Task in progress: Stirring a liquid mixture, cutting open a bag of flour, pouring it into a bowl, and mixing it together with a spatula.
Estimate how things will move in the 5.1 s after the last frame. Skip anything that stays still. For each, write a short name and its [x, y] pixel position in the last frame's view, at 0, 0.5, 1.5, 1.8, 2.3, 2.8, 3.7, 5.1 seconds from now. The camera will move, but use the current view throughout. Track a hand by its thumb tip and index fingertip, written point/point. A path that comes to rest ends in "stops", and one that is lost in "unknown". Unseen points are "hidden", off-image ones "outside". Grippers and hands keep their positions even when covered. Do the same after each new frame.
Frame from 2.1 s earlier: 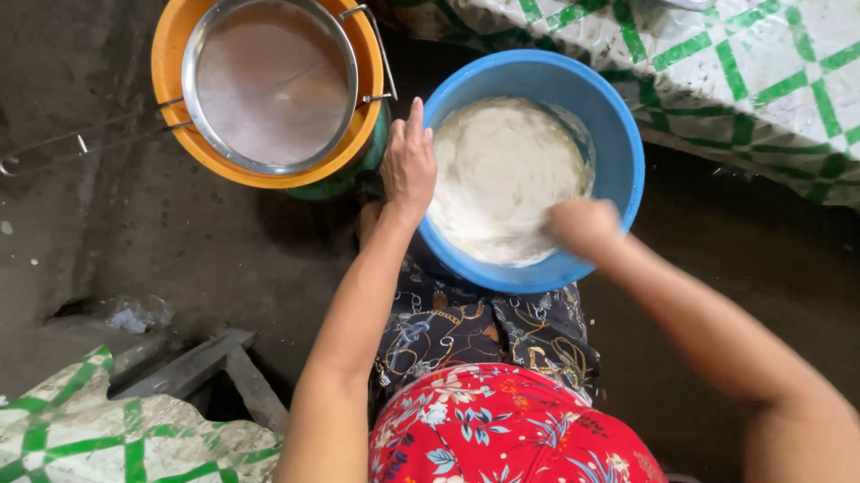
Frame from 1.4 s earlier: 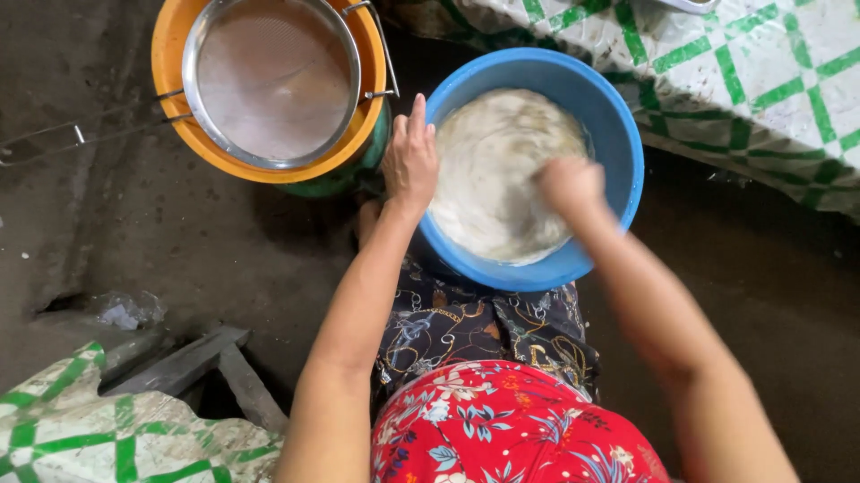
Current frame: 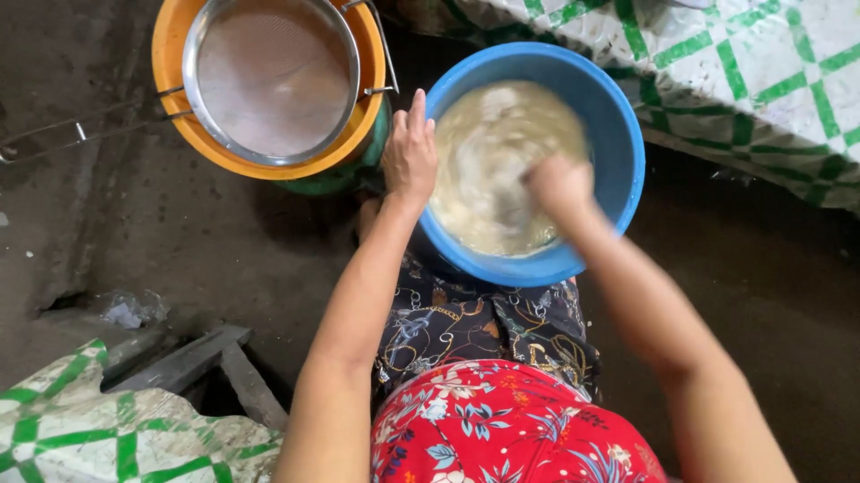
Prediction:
white plastic spatula: [519, 180] [508, 199] [548, 223] [508, 200] [502, 217] [525, 223] [529, 227] [577, 196]
right hand: [537, 184]/[541, 190] [525, 200]/[528, 207] [550, 223]/[573, 223] [528, 206]/[530, 208] [517, 220]/[532, 228] [540, 220]/[555, 234] [535, 223]/[555, 233] [571, 195]/[593, 196]

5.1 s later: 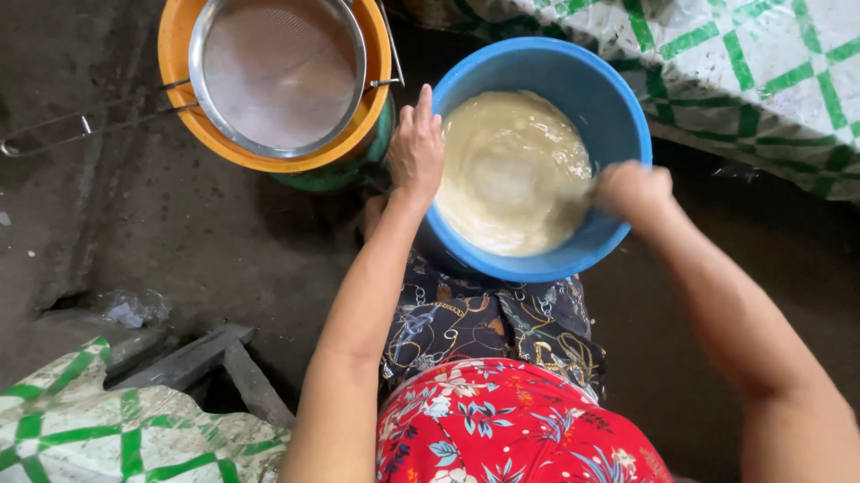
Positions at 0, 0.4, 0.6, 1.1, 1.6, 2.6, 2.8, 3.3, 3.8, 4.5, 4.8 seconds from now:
white plastic spatula: [583, 192] [547, 223] [554, 163] [541, 166] [517, 180] [549, 146] [538, 163] [564, 232] [579, 159] [574, 175] [520, 225]
left hand: [436, 117]/[425, 85] [436, 119]/[428, 87] [436, 118]/[426, 85] [436, 116]/[428, 85] [433, 115]/[427, 86] [436, 117]/[427, 87] [438, 118]/[428, 86] [381, 179]/[371, 152] [364, 291]/[361, 284] [437, 116]/[436, 79] [430, 137]/[445, 83]
right hand: [578, 191]/[599, 192] [559, 218]/[574, 225] [568, 167]/[577, 175] [555, 179]/[563, 178] [534, 184]/[536, 194] [590, 171]/[582, 148] [565, 178]/[560, 168] [641, 251]/[633, 246] [633, 194]/[626, 192] [589, 181]/[591, 194] [546, 226]/[553, 239]

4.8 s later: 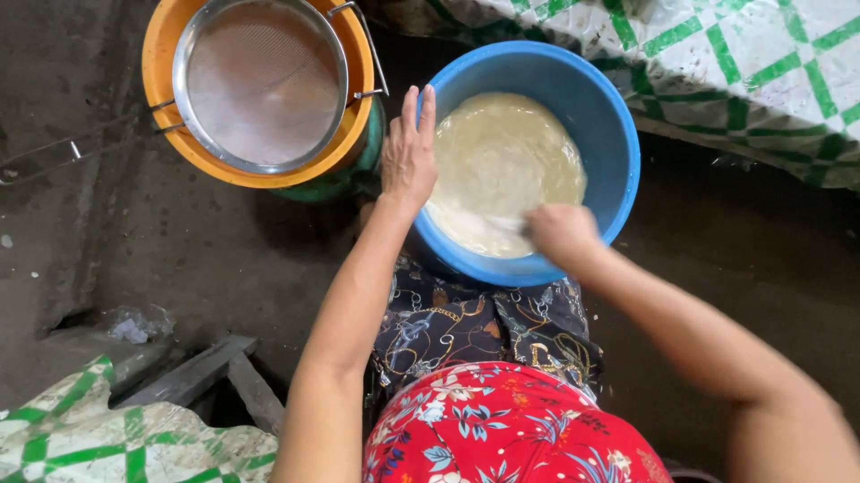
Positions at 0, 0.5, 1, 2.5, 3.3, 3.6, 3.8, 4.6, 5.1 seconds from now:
white plastic spatula: [512, 224] [508, 221] [510, 230] [505, 135] [592, 186] [567, 231] [561, 218] [526, 162] [536, 160]
right hand: [537, 224]/[546, 237] [531, 216]/[541, 231] [532, 222]/[537, 230] [534, 127]/[561, 126] [631, 185]/[666, 205] [601, 234]/[631, 242] [599, 221]/[626, 225] [538, 163]/[547, 167] [551, 165]/[558, 173]

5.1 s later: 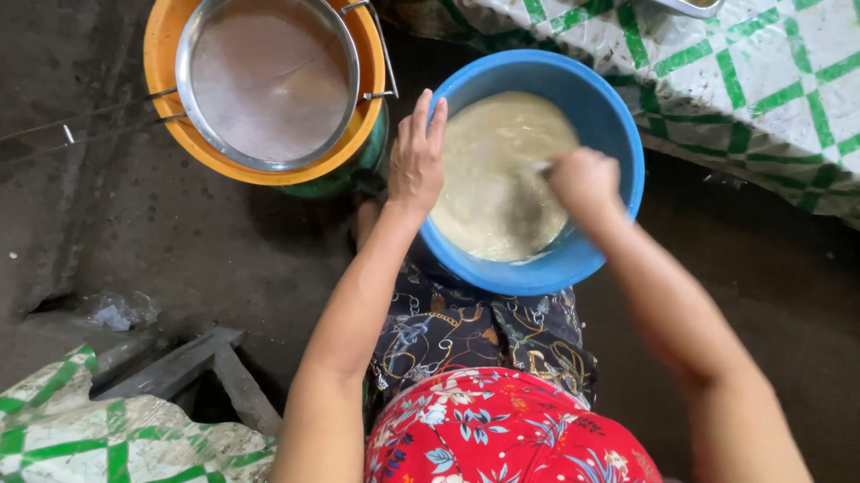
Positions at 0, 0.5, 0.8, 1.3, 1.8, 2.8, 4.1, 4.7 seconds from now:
white plastic spatula: [540, 170] [545, 164] [538, 227] [544, 232] [537, 231] [528, 207] [594, 210] [586, 161]
right hand: [555, 176]/[561, 184] [561, 176]/[564, 191] [547, 222]/[564, 227] [555, 229]/[568, 234] [546, 226]/[563, 232] [571, 211]/[571, 216] [645, 209]/[673, 232] [626, 167]/[638, 182]

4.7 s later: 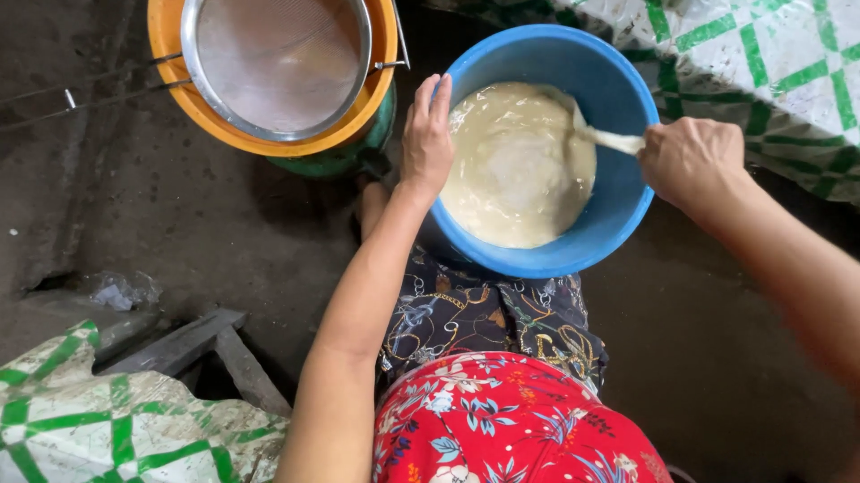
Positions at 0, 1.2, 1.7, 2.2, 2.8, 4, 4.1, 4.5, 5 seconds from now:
white plastic spatula: [605, 138] [573, 177] [543, 161] [523, 184] [542, 216] [513, 186] [506, 219] [506, 201] [500, 213]
right hand: [647, 143]/[658, 160] [579, 180]/[592, 182] [553, 171]/[566, 178] [531, 186]/[545, 192] [556, 212]/[565, 212] [529, 197]/[520, 182] [523, 224]/[518, 209] [521, 208]/[518, 194] [511, 218]/[509, 203]

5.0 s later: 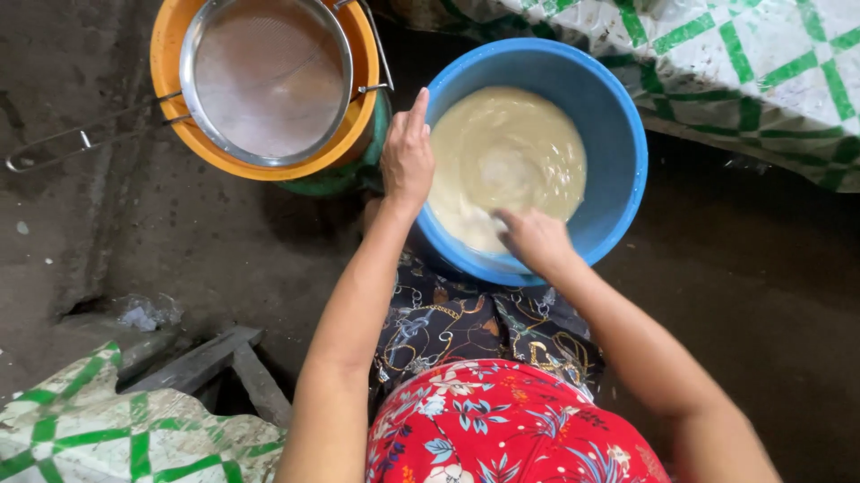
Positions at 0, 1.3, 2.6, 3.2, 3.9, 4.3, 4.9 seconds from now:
white plastic spatula: [494, 223] [535, 173] [558, 219] [569, 212] [543, 178] [566, 189] [552, 182]
right hand: [505, 227]/[504, 212] [541, 186]/[539, 173] [565, 222]/[560, 211] [567, 218]/[568, 207] [542, 188]/[541, 177] [566, 198]/[565, 187] [576, 195]/[579, 187]

